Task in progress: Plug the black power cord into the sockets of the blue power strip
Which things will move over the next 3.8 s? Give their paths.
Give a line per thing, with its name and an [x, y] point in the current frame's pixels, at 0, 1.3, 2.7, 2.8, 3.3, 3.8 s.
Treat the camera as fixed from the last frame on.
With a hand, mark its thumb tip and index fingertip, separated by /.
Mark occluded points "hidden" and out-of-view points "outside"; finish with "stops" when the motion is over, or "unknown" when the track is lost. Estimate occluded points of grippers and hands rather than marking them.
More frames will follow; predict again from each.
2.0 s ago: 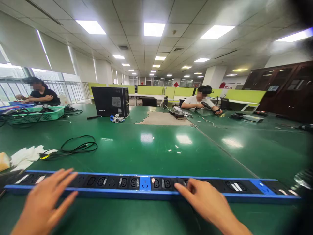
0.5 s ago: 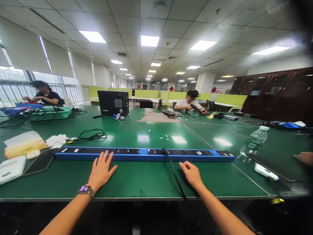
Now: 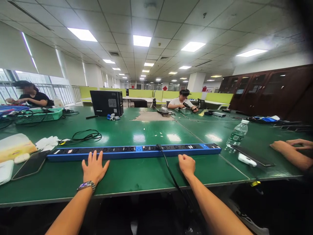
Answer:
right hand: [179, 155]/[182, 163] [182, 155]/[183, 161] [181, 154]/[184, 150] stops

